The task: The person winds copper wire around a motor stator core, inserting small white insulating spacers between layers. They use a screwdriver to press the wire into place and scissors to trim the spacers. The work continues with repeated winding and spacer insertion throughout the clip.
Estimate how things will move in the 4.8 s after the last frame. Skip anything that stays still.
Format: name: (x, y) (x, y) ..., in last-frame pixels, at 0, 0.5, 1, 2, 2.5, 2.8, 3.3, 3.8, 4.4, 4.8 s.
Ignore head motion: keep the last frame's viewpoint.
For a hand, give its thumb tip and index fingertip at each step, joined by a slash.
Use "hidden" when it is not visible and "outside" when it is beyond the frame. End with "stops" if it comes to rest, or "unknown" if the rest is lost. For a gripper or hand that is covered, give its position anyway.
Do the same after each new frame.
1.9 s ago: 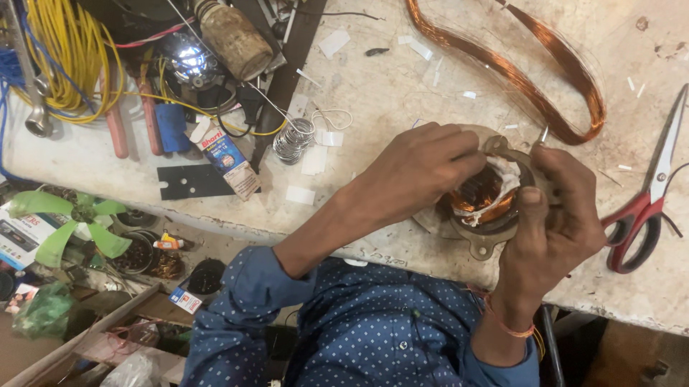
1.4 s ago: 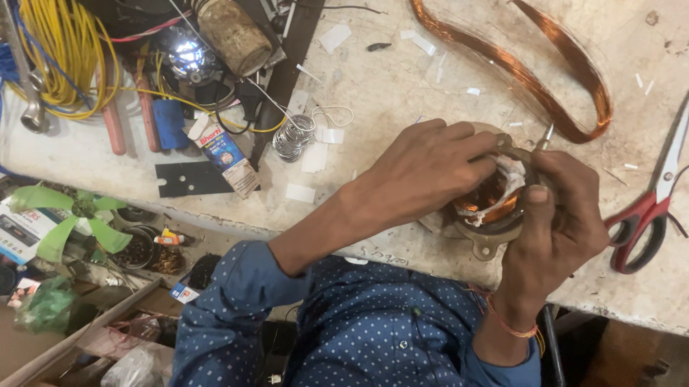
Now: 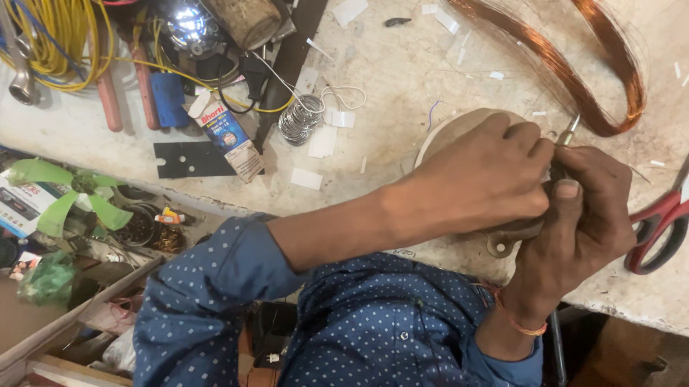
left hand: (508, 195)/(503, 177) (491, 168)/(485, 161) (490, 158)/(489, 151) (489, 152)/(503, 139) (494, 151)/(507, 134) (488, 148)/(502, 130) (492, 149)/(509, 130) (487, 143)/(505, 133) (493, 152)/(507, 135) (495, 155)/(513, 131)

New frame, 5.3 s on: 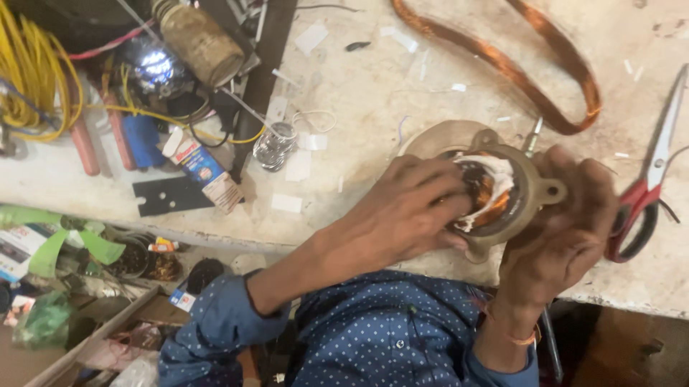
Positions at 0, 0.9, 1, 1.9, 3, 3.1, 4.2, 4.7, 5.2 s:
motor stator with copper windings: (484, 193) (425, 185) (425, 184) (491, 160) (459, 182) (469, 180) (452, 178) stops
left hand: (457, 249)/(467, 205) (403, 227)/(404, 173) (405, 224)/(403, 174) (477, 199)/(453, 154) (456, 220)/(443, 199) (462, 217)/(451, 194) (446, 216)/(434, 161) (450, 217)/(440, 173) (447, 216)/(434, 178)
right hand: (579, 239)/(575, 173) (421, 228)/(440, 198) (421, 227)/(444, 199) (483, 206)/(499, 174) (444, 231)/(495, 187) (454, 224)/(501, 185) (513, 226)/(524, 221) (493, 209)/(489, 187) (485, 200)/(493, 188)

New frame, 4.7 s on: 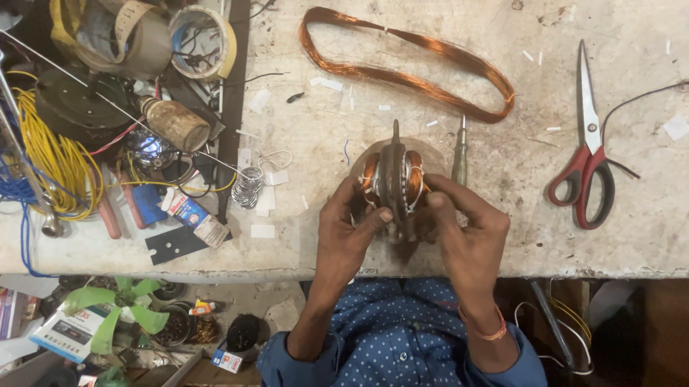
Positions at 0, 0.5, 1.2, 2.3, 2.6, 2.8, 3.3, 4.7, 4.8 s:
motor stator with copper windings: (394, 178) (393, 179) (394, 179) (394, 179) (400, 177) (410, 178) (422, 176) (430, 171) (429, 172)
left hand: (395, 210)/(384, 176) (395, 211)/(382, 181) (394, 211)/(382, 183) (393, 212)/(380, 174) (399, 206)/(385, 177) (403, 202)/(396, 168) (400, 219)/(408, 184) (415, 210)/(410, 180) (421, 207)/(413, 182)
right hand: (431, 194)/(430, 178) (428, 190)/(424, 176) (447, 216)/(435, 188) (445, 221)/(431, 188) (388, 253)/(434, 175) (394, 275)/(437, 170) (425, 214)/(452, 165) (449, 191)/(447, 174) (447, 190)/(447, 174)

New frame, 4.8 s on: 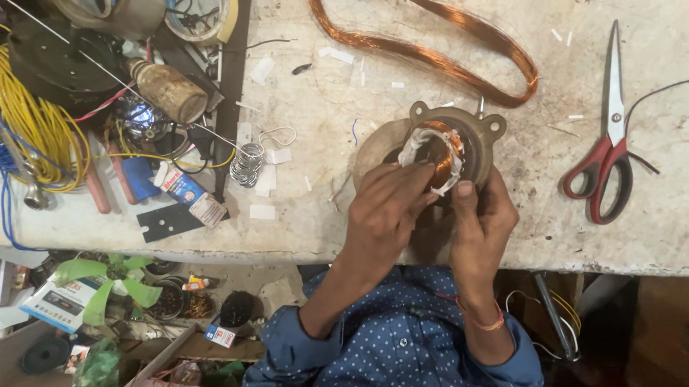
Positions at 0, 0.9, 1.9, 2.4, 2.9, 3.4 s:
motor stator with copper windings: (446, 157) (433, 168) (416, 175) (414, 176) stops
left hand: (434, 194)/(428, 167) (421, 193)/(442, 161) (384, 219)/(392, 188) (382, 208)/(388, 184) (347, 147)/(345, 142) unknown
right hand: (462, 177)/(462, 160) (416, 219)/(434, 181) (437, 222)/(443, 217) (549, 264)/(530, 233) (422, 312)/(399, 271) (565, 196)/(589, 134)

